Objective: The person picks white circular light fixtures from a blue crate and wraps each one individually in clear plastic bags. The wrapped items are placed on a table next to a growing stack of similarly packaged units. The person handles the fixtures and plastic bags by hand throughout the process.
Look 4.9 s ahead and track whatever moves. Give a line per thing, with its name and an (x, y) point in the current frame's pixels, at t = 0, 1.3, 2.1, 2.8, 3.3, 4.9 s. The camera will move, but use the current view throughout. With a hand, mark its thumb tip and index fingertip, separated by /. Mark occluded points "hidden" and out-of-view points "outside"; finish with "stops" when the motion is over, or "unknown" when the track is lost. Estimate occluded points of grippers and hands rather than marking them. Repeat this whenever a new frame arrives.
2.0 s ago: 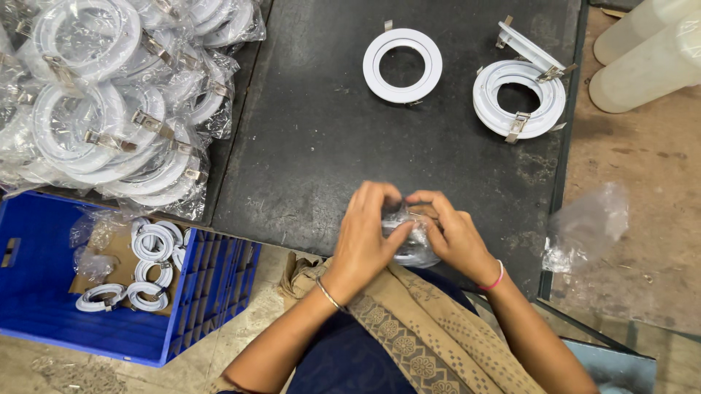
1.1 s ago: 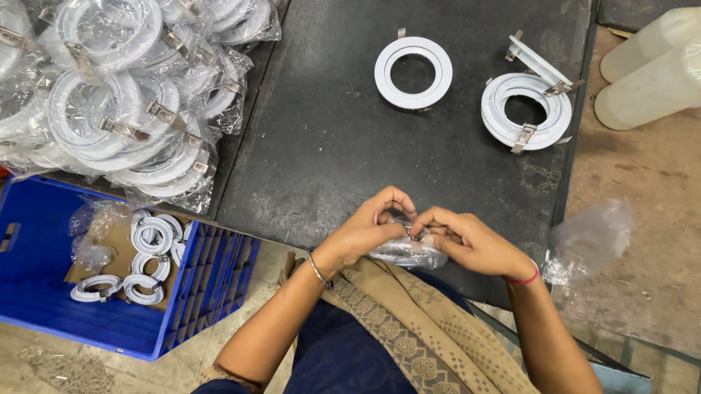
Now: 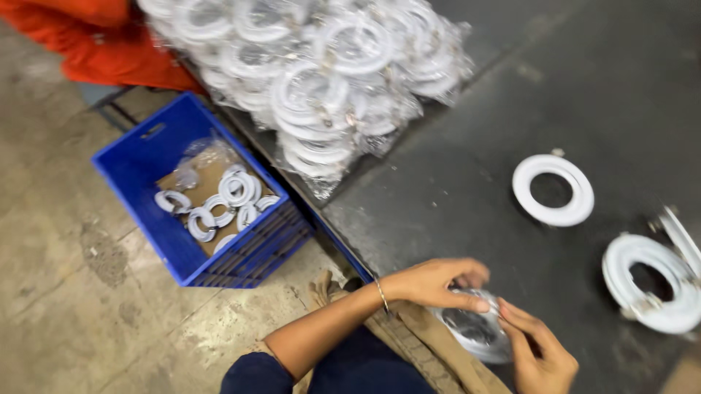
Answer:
white ring fixture in clear bag: (476, 325) (348, 22) hidden hidden hidden (346, 21)
clear plastic bag: outside outside outside outside (661, 369) (510, 282)
left hand: (482, 311)/(485, 279) (368, 52)/(377, 14) (490, 373)/(508, 358) outside/(626, 389) (627, 343)/(633, 342) (462, 246)/(461, 244)
right hand: (504, 322)/(504, 313) (476, 319)/(477, 305) outside outside outside unknown

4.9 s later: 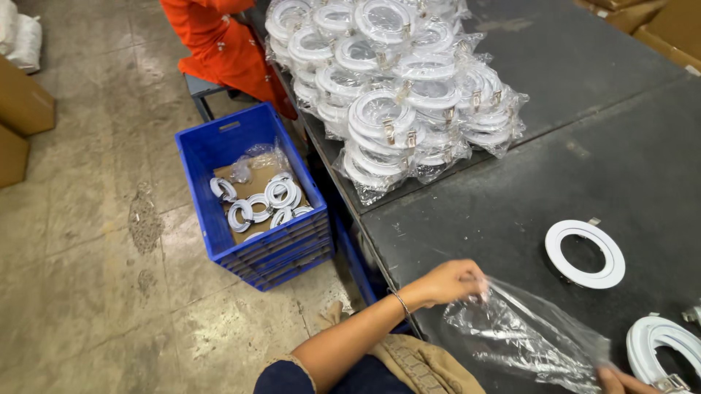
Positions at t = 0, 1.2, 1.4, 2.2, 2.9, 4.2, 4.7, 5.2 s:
clear plastic bag: (526, 334) (480, 308) (469, 287) (451, 221) (430, 219) (471, 258) (469, 286) (476, 295)
white ring fixture with metal clips: (584, 254) (584, 254) (584, 254) (584, 254) (543, 312) (509, 324) (494, 321) (488, 301)
left hand: (483, 288)/(482, 287) (467, 246)/(464, 251) (451, 226)/(454, 227) (468, 261)/(491, 261) (460, 260)/(497, 254) (473, 325)/(528, 323) (488, 356)/(543, 346) (496, 348)/(551, 338)

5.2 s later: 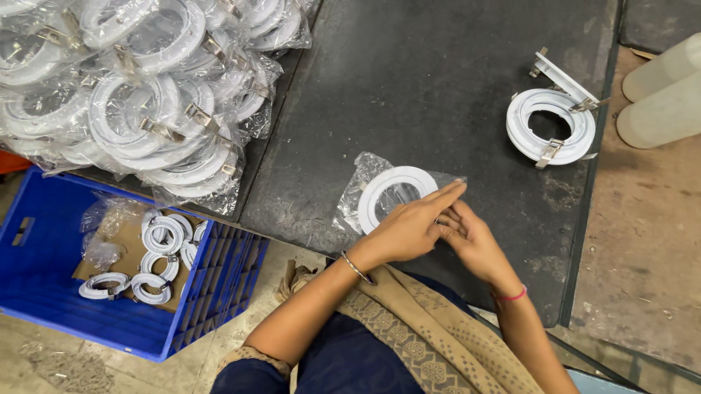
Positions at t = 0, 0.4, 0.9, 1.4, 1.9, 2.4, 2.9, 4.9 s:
clear plastic bag: (389, 197) (394, 191) (405, 188) (428, 206) (425, 213) (412, 222) (427, 227) hidden
white ring fixture with metal clips: (399, 202) (391, 192) (397, 194) (416, 205) (424, 218) (415, 226) (430, 230) hidden
left hand: (431, 226)/(461, 184) (422, 204)/(435, 148) (420, 179)/(420, 124) (451, 190)/(438, 167) (445, 187)/(441, 187) (413, 196)/(414, 189) (429, 231)/(436, 207) (431, 185)/(443, 174)
right hand: (439, 229)/(438, 195) (441, 208)/(441, 188) (452, 221)/(456, 214) (494, 224)/(496, 217) (500, 210)/(495, 200) (452, 201)/(438, 187) (446, 191)/(441, 184) unknown

